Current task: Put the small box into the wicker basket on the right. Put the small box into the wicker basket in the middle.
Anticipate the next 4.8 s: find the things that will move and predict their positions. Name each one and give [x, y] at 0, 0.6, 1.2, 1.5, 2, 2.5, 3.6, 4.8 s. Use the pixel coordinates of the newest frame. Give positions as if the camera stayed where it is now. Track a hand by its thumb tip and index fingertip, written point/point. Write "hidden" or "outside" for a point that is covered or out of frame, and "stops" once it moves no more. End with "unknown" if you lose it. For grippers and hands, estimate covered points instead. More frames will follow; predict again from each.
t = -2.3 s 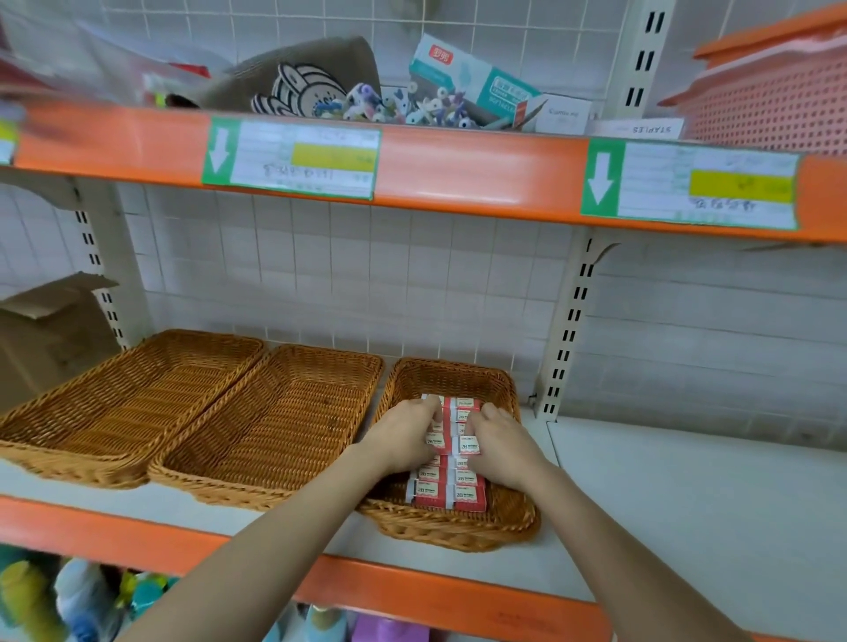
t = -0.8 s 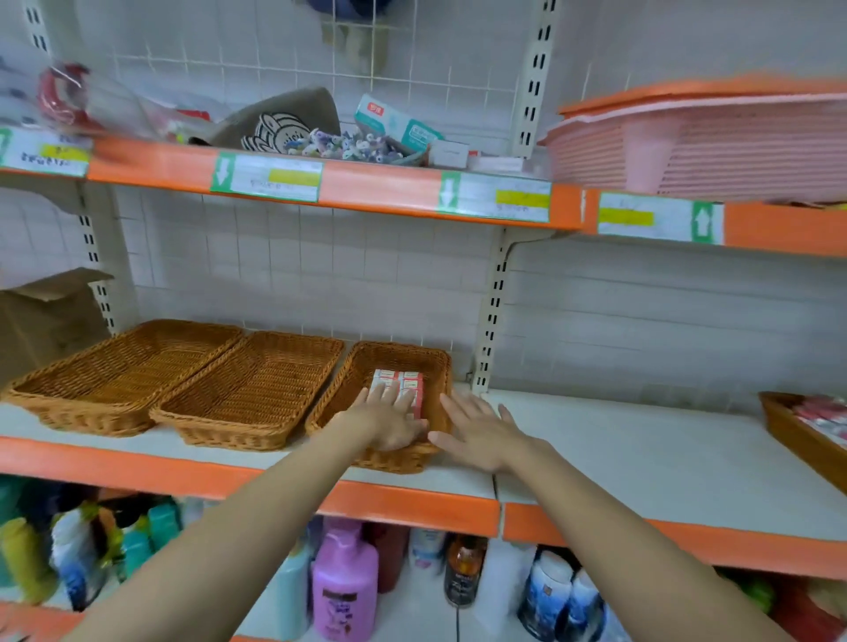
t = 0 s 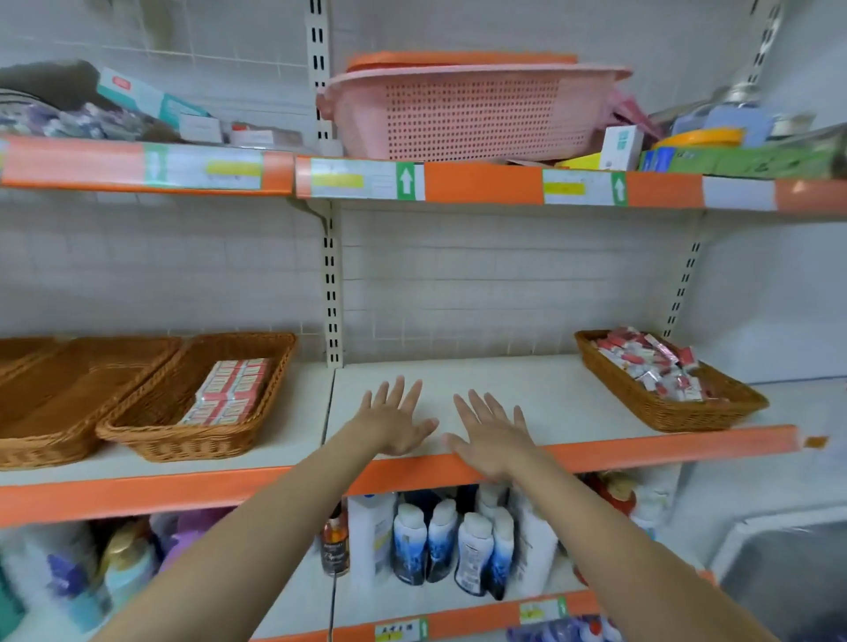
small red and white box: hidden hidden hidden hidden hidden [609, 347] [237, 406] [215, 402]
small red and white box: hidden hidden hidden hidden hidden [642, 340] [288, 386] [241, 399]
left hand: [435, 419]/[417, 378] [573, 376]/[557, 346] [672, 365]/[646, 339] [671, 357]/[643, 352] [650, 360]/[640, 364] [608, 348]/[604, 334] [239, 416]/[236, 393] [212, 405]/[219, 398]
right hand: [447, 431]/[457, 392] [590, 379]/[607, 352] [693, 364]/[698, 341] [690, 361]/[691, 343] [688, 356]/[687, 337] [643, 336]/[636, 328] [291, 387]/[286, 381] [231, 399]/[236, 389]

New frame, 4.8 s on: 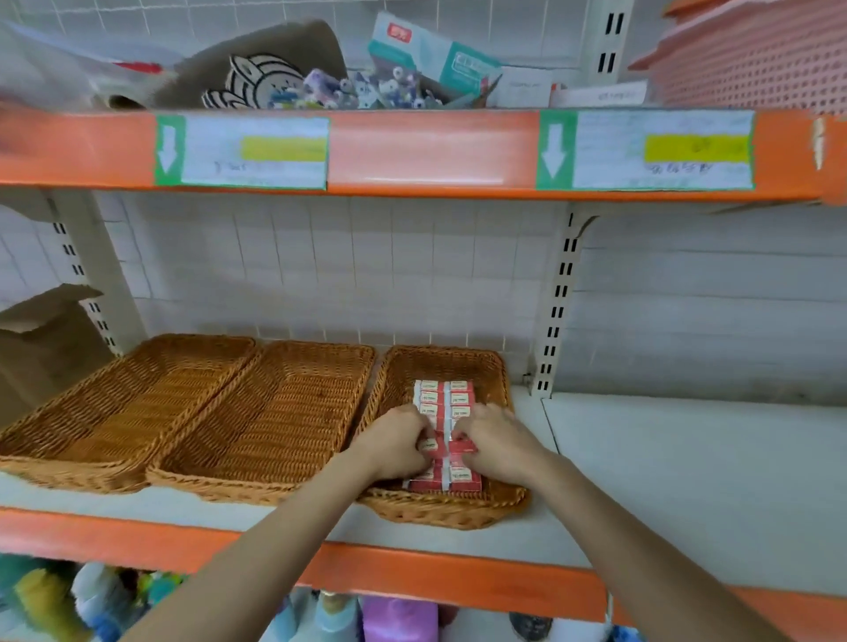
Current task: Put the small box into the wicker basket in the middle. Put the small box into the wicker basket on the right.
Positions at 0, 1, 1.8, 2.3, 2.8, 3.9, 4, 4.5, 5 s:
left hand: [429, 449]/[431, 438] [430, 454]/[434, 430] [428, 449]/[434, 424] [420, 435]/[430, 421] [436, 429]/[428, 427] [832, 578]/[759, 483] outside/[797, 472] outside outside
right hand: [453, 447]/[450, 429] [469, 428]/[455, 421] [457, 460]/[458, 433] [461, 439]/[454, 419] [463, 438]/[460, 433] outside/[833, 526] outside outside outside

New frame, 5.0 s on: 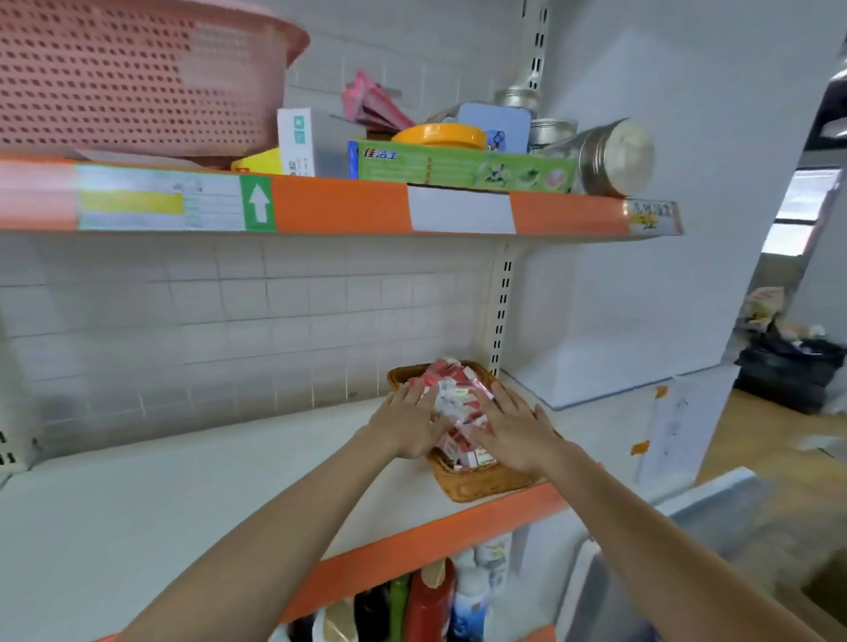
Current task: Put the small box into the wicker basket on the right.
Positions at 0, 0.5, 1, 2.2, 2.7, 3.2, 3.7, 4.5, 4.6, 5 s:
small red and white box: hidden hidden hidden [81, 556] outside outside outside outside outside outside
left hand: [453, 415]/[434, 380] [448, 389]/[440, 357] [435, 384]/[443, 378] outside outside outside outside outside outside outside
right hand: [466, 421]/[477, 384] [469, 393]/[477, 364] [476, 379]/[479, 369] [65, 574]/[67, 529] outside outside outside outside outside outside

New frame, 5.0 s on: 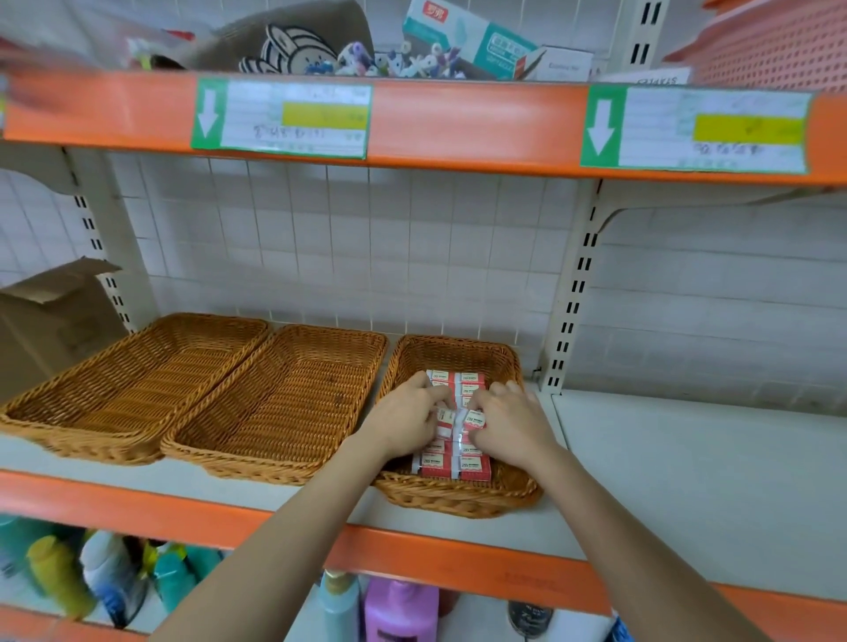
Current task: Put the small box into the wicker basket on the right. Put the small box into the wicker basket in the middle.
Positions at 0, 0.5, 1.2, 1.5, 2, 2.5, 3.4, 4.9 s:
small red and white box: [443, 417] [442, 421] [434, 436] [436, 444] hidden hidden hidden hidden
small red and white box: [472, 420] [484, 425] [471, 439] [467, 447] hidden hidden hidden hidden
left hand: [440, 407]/[456, 397] [443, 423]/[453, 396] [434, 436]/[437, 420] [438, 433]/[435, 432] [510, 470]/[488, 428] [740, 603]/[683, 502] outside outside
right hand: [465, 421]/[467, 392] [470, 429]/[474, 401] [472, 447]/[459, 429] [473, 442]/[471, 450] [519, 487]/[521, 428] [768, 635]/[748, 528] outside outside

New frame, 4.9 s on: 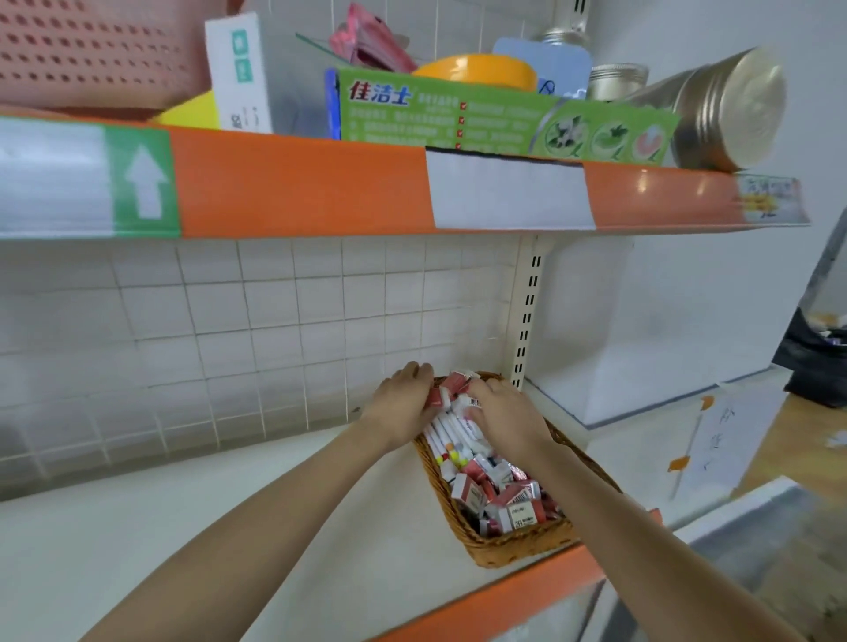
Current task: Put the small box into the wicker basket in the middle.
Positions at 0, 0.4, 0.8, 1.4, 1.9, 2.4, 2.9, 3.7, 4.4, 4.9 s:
small red and white box: [433, 398] [373, 486] [133, 621] outside outside outside outside outside outside hidden
small red and white box: [466, 402] [420, 481] [212, 588] outside outside outside outside outside outside hidden
left hand: [438, 401]/[427, 381] [390, 486]/[363, 468] [155, 605]/[119, 599] outside outside outside outside outside outside outside
right hand: [466, 399]/[466, 382] [416, 473]/[425, 446] [188, 590]/[224, 563] outside outside outside outside outside outside outside

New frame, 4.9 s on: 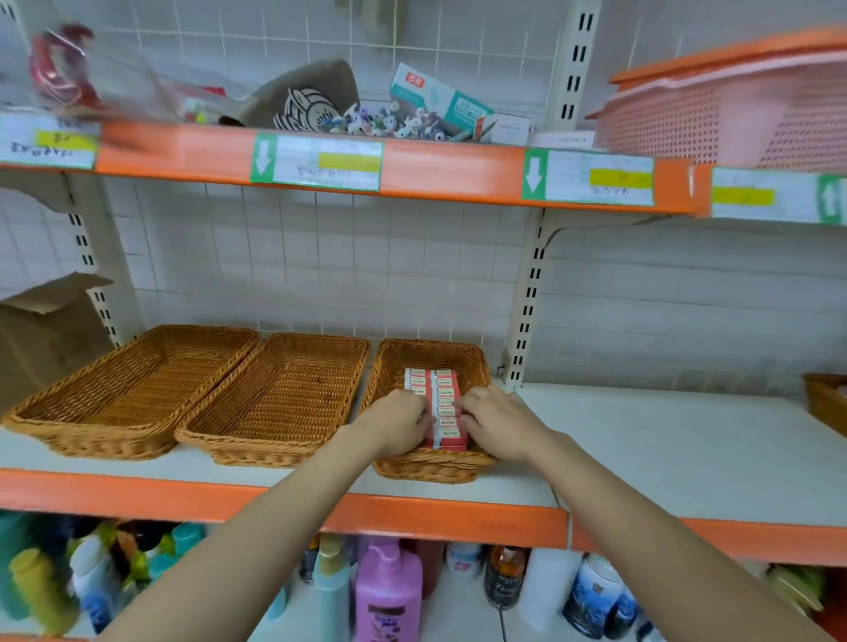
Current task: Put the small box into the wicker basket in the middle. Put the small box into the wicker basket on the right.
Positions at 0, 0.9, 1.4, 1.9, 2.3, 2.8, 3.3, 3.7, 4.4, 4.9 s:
small red and white box: hidden hidden hidden hidden hidden hidden outside outside [690, 444] [527, 421]
small red and white box: hidden hidden hidden hidden hidden outside outside outside [729, 463] [562, 428]
left hand: [431, 411]/[423, 417] [678, 514]/[633, 448] [824, 461]/[777, 410] outside outside outside outside outside [700, 448]/[669, 440] [539, 419]/[508, 429]
right hand: [458, 411]/[451, 394] [687, 533]/[676, 469] [845, 463]/[842, 421] outside outside outside outside outside [732, 474]/[725, 446] [564, 438]/[565, 416]

